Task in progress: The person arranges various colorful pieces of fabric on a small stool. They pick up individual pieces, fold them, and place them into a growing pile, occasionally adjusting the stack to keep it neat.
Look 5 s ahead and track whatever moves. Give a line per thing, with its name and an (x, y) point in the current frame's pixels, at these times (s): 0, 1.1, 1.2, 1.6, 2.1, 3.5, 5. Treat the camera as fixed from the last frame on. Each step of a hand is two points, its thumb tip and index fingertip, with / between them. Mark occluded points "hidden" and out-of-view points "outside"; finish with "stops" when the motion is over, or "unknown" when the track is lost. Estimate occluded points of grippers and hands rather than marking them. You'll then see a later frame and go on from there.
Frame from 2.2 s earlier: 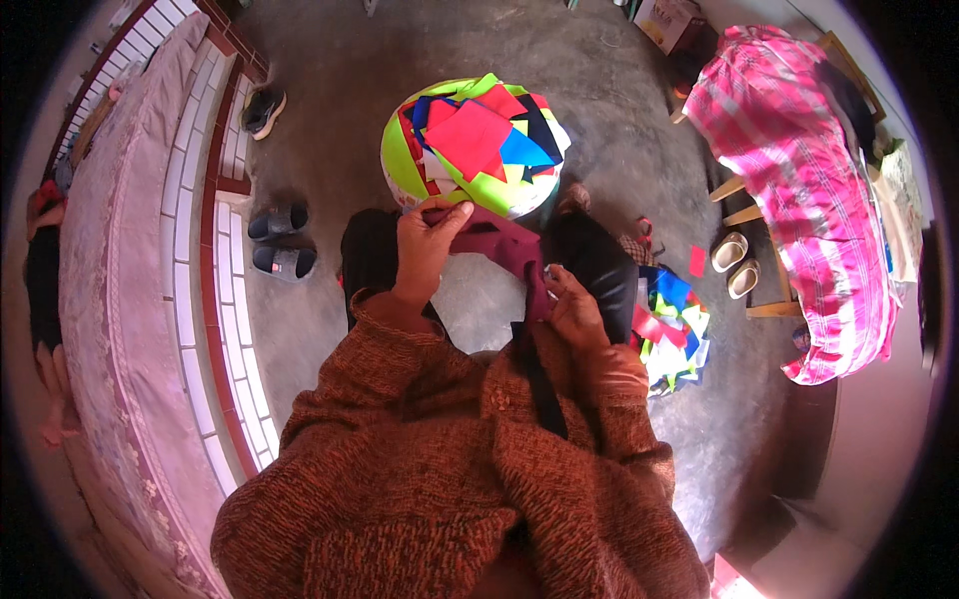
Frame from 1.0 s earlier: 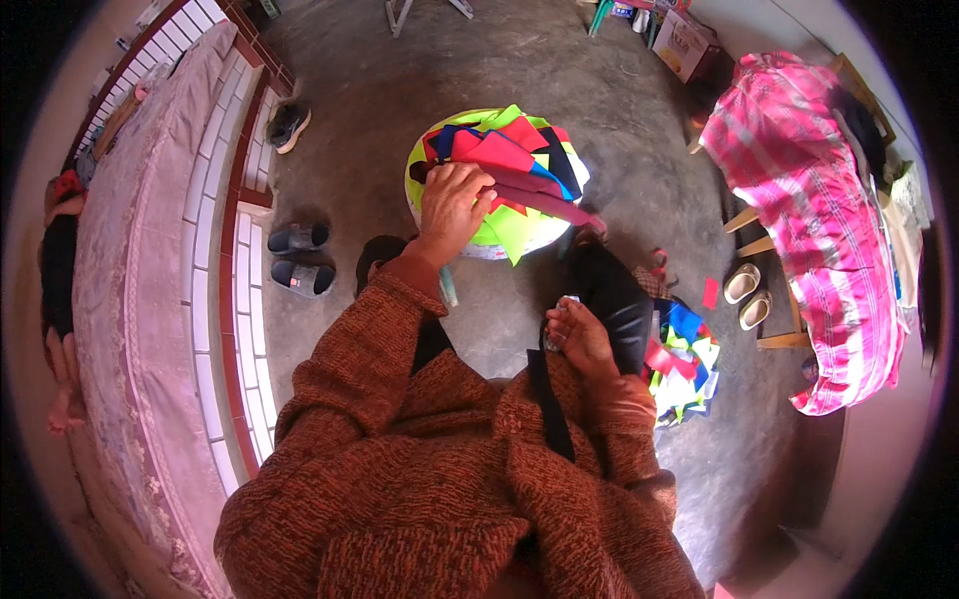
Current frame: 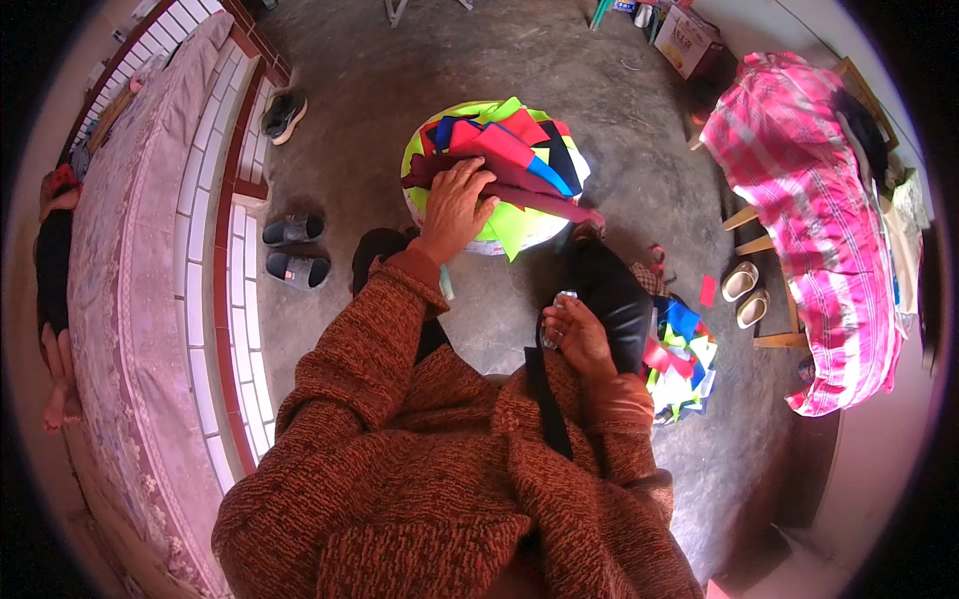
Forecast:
light gray fabric piece: hidden hidden hidden (715, 385) (715, 385) (702, 376) (511, 130)
left hand: (496, 200)/(492, 176) (496, 207)/(498, 162) (487, 208)/(491, 162) (476, 207)/(484, 158) (474, 212)/(487, 179) outside (438, 116)/(425, 112)
right hand: (573, 301)/(562, 300) (569, 302)/(557, 298) (567, 300)/(554, 297) (631, 321)/(622, 313) (680, 390)/(682, 391) (711, 386)/(717, 374) (609, 338)/(614, 331)

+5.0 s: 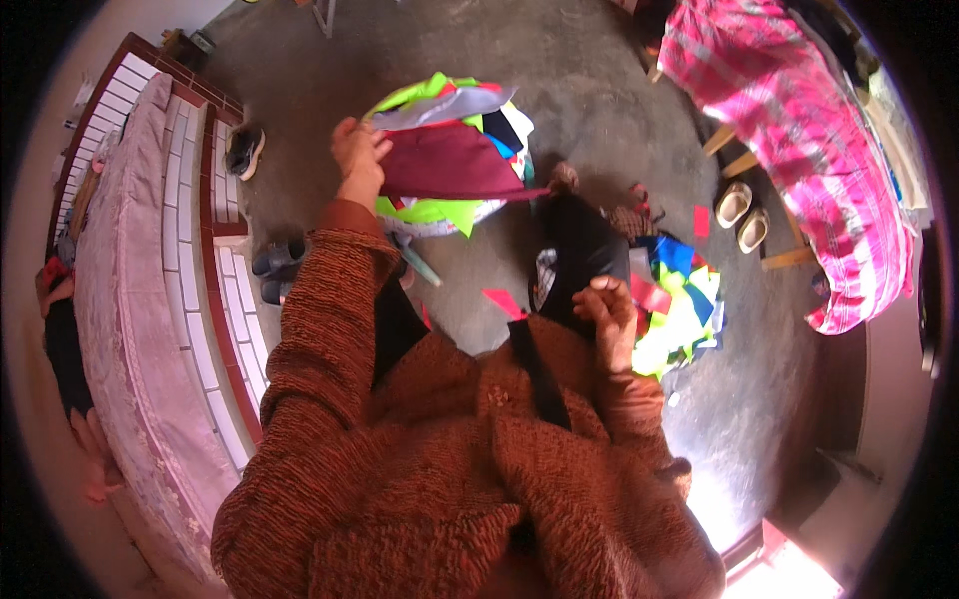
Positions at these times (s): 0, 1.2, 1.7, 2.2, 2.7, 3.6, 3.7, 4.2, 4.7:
blue fabric piece: (674, 256) (674, 256) (693, 271) (632, 289) (560, 300) (432, 136) (416, 158) stops
left hand: (367, 114)/(355, 114) (448, 153)/(443, 124) (450, 153)/(445, 125) (461, 150)/(448, 114) (569, 299)/(566, 260) (388, 106)/(385, 104) (374, 131)/(372, 129) (433, 160)/(421, 130) (446, 172)/(440, 142)
right hand: (589, 291)/(594, 282) (660, 280)/(675, 258) (693, 259)/(697, 258) (677, 261)/(649, 248) (583, 272)/(563, 263) (572, 273)/(563, 263) (572, 273)/(564, 264) (568, 275)/(559, 264) (614, 277)/(605, 267)

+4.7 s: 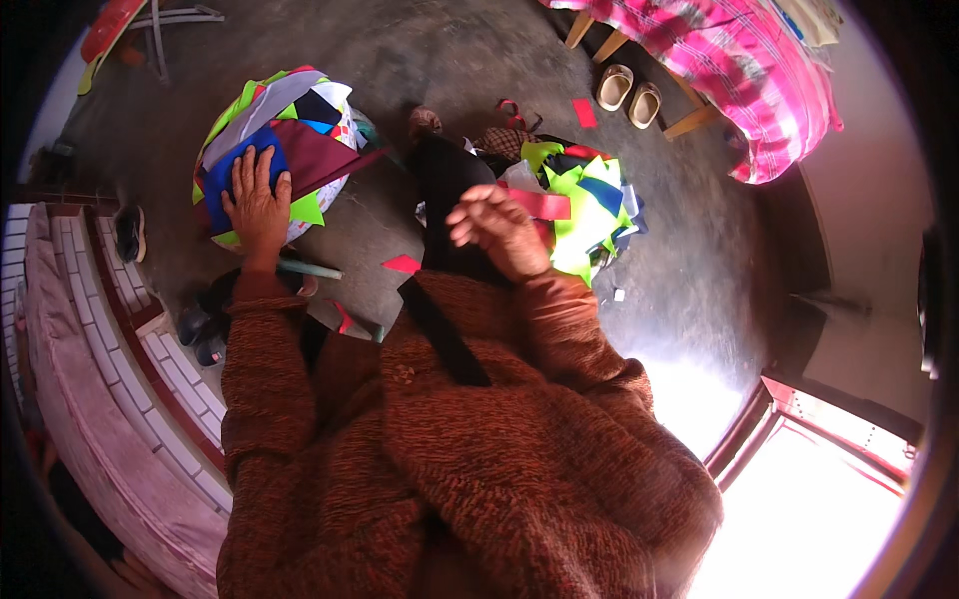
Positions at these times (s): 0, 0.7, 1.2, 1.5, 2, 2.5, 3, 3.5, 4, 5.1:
large neon green fabric piece: (581, 232) (584, 229) (601, 230) (635, 201) (544, 207) (549, 212) (602, 168) (256, 41) (304, 148) (304, 148)
right hand: (482, 206)/(470, 199) (589, 235)/(588, 240) (626, 233)/(628, 236) (636, 196)/(641, 187) (558, 216)/(576, 197) (571, 212)/(582, 213) (617, 155)/(614, 152) outside (378, 115)/(385, 104) (533, 204)/(550, 198)

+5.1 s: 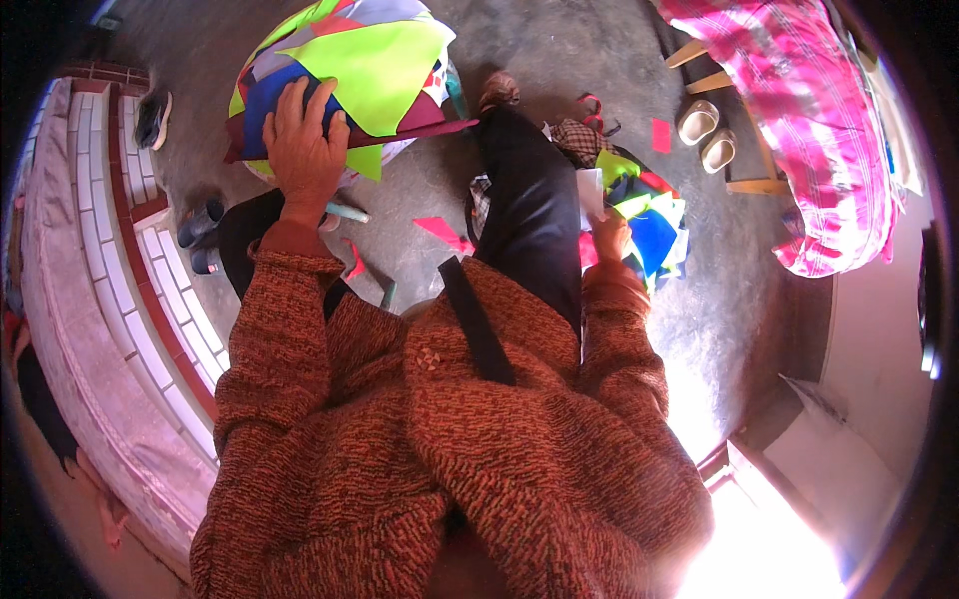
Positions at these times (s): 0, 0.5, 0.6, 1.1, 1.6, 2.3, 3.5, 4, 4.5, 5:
white frayed fabric piece: (590, 195) (631, 196) (605, 195) (539, 202) (537, 197) (539, 195) (457, 246) (443, 259) (414, 208) (329, 1)
left hand: (339, 114)/(333, 82) (348, 109)/(340, 77) (348, 107)/(338, 76) (377, 177)/(353, 140) (461, 353)/(495, 332) (468, 294)/(478, 290) (434, 224)/(464, 200) (427, 217)/(436, 193) (396, 164)/(402, 152) (257, 3)/outside
right hand: (588, 213)/(605, 212) (646, 199)/(653, 193) (618, 203)/(632, 193) (530, 221)/(546, 217) (530, 214)/(545, 208) (529, 213)/(546, 208) (459, 264)/(451, 225) (457, 270)/(439, 244) (453, 261)/(443, 237) (453, 254)/(445, 236)

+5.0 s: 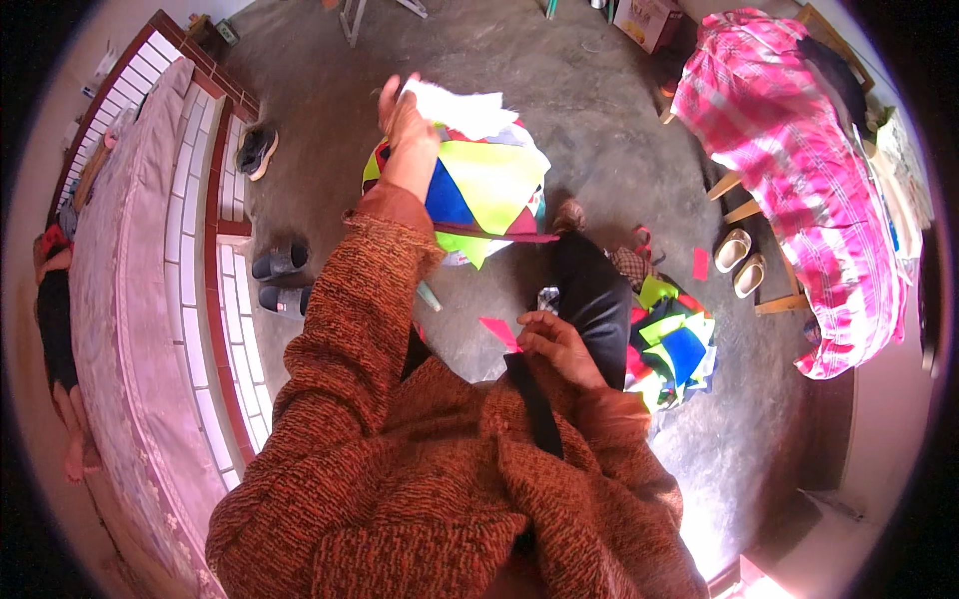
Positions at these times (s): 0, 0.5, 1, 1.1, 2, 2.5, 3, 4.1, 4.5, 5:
white frayed fabric piece: (462, 111) (466, 136) (435, 141) stops
bunch of neon green, white and blue fabric pieces: (680, 349) (680, 349) (680, 349) (680, 349) (680, 349) (688, 335) (723, 337) (549, 303) (542, 302) (515, 286)
left hand: (410, 91)/(391, 78) (440, 136)/(437, 111) (472, 174)/(472, 146) (471, 173)/(471, 145) (473, 174)/(474, 148) (476, 173)/(480, 147) (476, 176)/(475, 145) (505, 283)/(533, 281) (496, 282)/(521, 272) (477, 267)/(490, 253)
right hand: (524, 339)/(520, 324) (522, 337)/(517, 323) (667, 340)/(671, 333) (670, 358)/(683, 352) (656, 359)/(680, 335) (686, 356)/(695, 348) (742, 356)/(735, 338) (602, 296)/(601, 278) (589, 297)/(590, 282) (574, 306)/(578, 287)

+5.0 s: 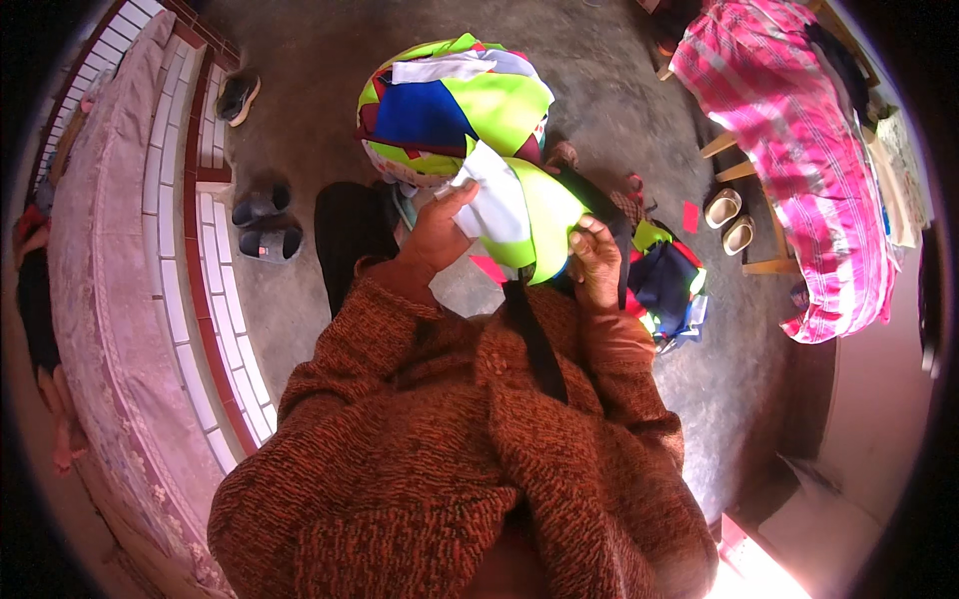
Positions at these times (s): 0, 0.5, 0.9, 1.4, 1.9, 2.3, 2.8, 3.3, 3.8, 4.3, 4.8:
bunch of neon green, white and blue fabric pieces: (518, 213) (530, 240) (507, 204) (444, 126) stops
small neon green fabric triangle: hidden (477, 283) (468, 274) (468, 274) (468, 274) (468, 274) hidden hidden hidden (509, 273) (516, 157)
left hand: (479, 192)/(492, 179) (518, 241)/(529, 225) (477, 187)/(496, 178) (386, 112)/(378, 105) (406, 193)/(385, 189) (457, 269)/(445, 265) (459, 300)/(449, 295) (467, 307)/(461, 304) (483, 289)/(479, 288) (489, 267)/(493, 263) (515, 148)/(518, 128)
right hand: (576, 237)/(580, 220) (554, 243)/(530, 226) (562, 229)/(543, 225) (560, 232)/(544, 229) (561, 229)/(546, 226) (551, 226)/(538, 224) (536, 233)/(527, 239) (528, 255)/(520, 262) (524, 243)/(515, 248) (541, 226)/(532, 223) (548, 225)/(538, 221)

